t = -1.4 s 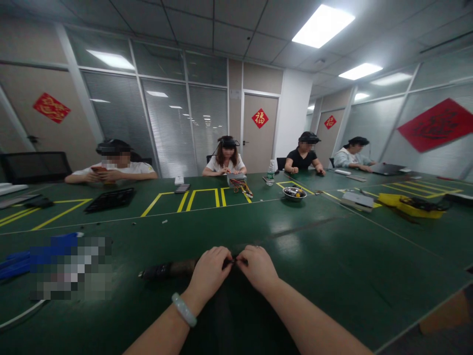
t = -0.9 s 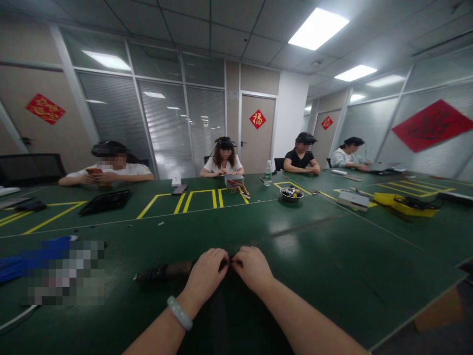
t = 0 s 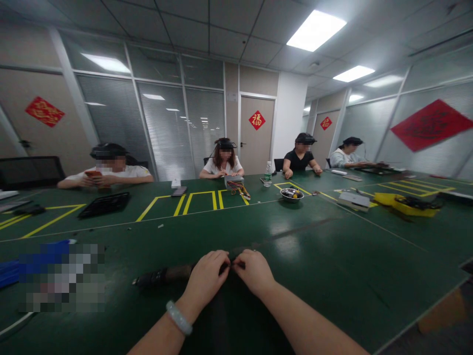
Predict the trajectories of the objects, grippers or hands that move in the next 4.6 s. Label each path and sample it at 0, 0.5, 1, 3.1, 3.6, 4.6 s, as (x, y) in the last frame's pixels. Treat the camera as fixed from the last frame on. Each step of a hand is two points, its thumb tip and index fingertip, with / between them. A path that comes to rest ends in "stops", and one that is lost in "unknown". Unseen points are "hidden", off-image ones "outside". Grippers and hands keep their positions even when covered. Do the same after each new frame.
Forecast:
black corded electric screwdriver: (184, 272) (182, 273) (180, 274) (319, 249) stops
left hand: (225, 268)/(229, 266) (225, 267)/(229, 266) (223, 268)/(230, 264) (228, 279)/(233, 266) (233, 281)/(234, 272) (225, 278)/(225, 277)
right hand: (237, 265)/(235, 267) (235, 265)/(233, 266) (234, 263)/(230, 264) (228, 274)/(236, 277) (232, 268)/(243, 272) (338, 255)/(341, 241)

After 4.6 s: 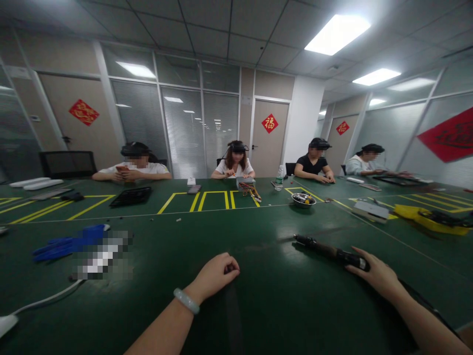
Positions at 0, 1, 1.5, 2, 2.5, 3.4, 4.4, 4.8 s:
black corded electric screwdriver: (333, 252) (213, 261) (218, 257) (217, 256) (207, 263) (205, 265) (202, 263) (201, 264)
left hand: (239, 272)/(238, 271) (234, 259)/(237, 244) (240, 267)/(243, 249) (239, 266)/(242, 248) (230, 265)/(232, 249) (236, 269)/(237, 256) (239, 265)/(240, 263) (239, 265)/(240, 263)
right hand: (350, 264)/(354, 250) (235, 268)/(238, 248) (270, 279)/(271, 271) (264, 280)/(273, 276) (279, 248)/(273, 262) (264, 282)/(261, 281) (252, 264)/(251, 264) (248, 266)/(247, 266)

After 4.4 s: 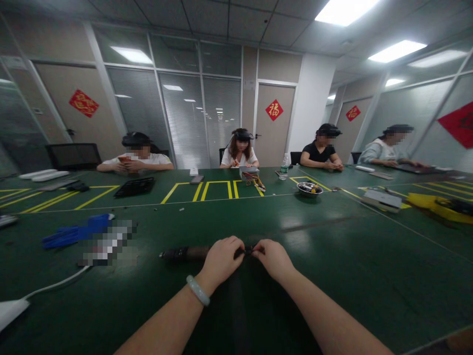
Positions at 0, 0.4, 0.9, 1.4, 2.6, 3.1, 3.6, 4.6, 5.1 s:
black corded electric screwdriver: (203, 253) (202, 255) (202, 254) (201, 253) (202, 253) (201, 253) (202, 253) (198, 255) (271, 247)
left hand: (243, 255)/(244, 252) (242, 254)/(243, 252) (242, 255)/(243, 253) (242, 255)/(243, 252) (242, 255)/(243, 252) (242, 255)/(243, 252) (242, 255)/(243, 253) (245, 257)/(247, 239) (240, 252)/(245, 242)
right hand: (256, 253)/(255, 253) (252, 255)/(251, 255) (251, 255)/(251, 254) (272, 264)/(257, 262) (256, 251)/(256, 251) stops

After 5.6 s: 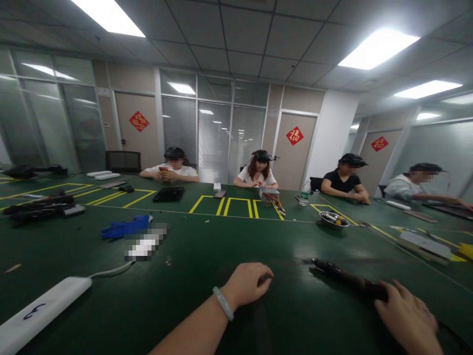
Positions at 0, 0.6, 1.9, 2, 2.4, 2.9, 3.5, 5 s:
black corded electric screwdriver: (349, 279) (354, 280) (344, 278) (331, 277) (252, 273) (239, 270) (230, 265) (228, 266)
left hand: (271, 281)/(274, 277) (272, 287)/(266, 288) (271, 287)/(269, 289) (273, 287)/(270, 288) (272, 292)/(272, 263) (267, 278)/(269, 262) (252, 275)/(255, 262) (261, 276)/(262, 275)
right hand: (362, 294)/(361, 278) (261, 300)/(257, 273) (372, 275)/(373, 281) unknown

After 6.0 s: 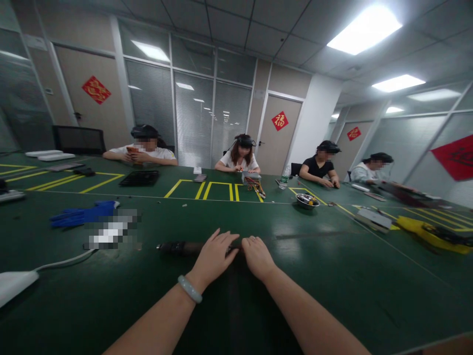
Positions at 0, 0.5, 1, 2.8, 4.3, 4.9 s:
black corded electric screwdriver: (201, 248) (307, 248) hidden (315, 245) (209, 245) (200, 250)
left hand: (236, 250)/(240, 237) (238, 253)/(242, 237) (239, 261)/(239, 244) (238, 252)/(237, 238) (231, 251)/(233, 238) (223, 254)/(226, 244)
right hand: (246, 247)/(244, 249) (345, 260)/(343, 262) unknown

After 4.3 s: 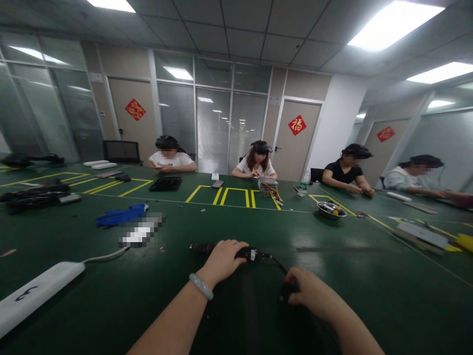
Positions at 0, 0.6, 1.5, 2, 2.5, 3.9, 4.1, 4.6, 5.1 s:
black corded electric screwdriver: (226, 251) (217, 257) (218, 258) (217, 258) (217, 257) (218, 257) (222, 259) (340, 264) hidden
left hand: (248, 260)/(250, 247) (239, 263)/(243, 252) (255, 265)/(258, 261) (255, 264)/(257, 261) (255, 265)/(257, 261) (256, 267)/(260, 250) (257, 266)/(261, 248) (259, 266)/(264, 248) (257, 273)/(257, 253)
right hand: (294, 299)/(288, 285) (273, 256)/(272, 257) (267, 266)/(266, 268) (266, 266)/(266, 269) (267, 265)/(267, 268) (263, 260)/(259, 261) (269, 259)/(265, 261) (386, 285)/(386, 286) unknown

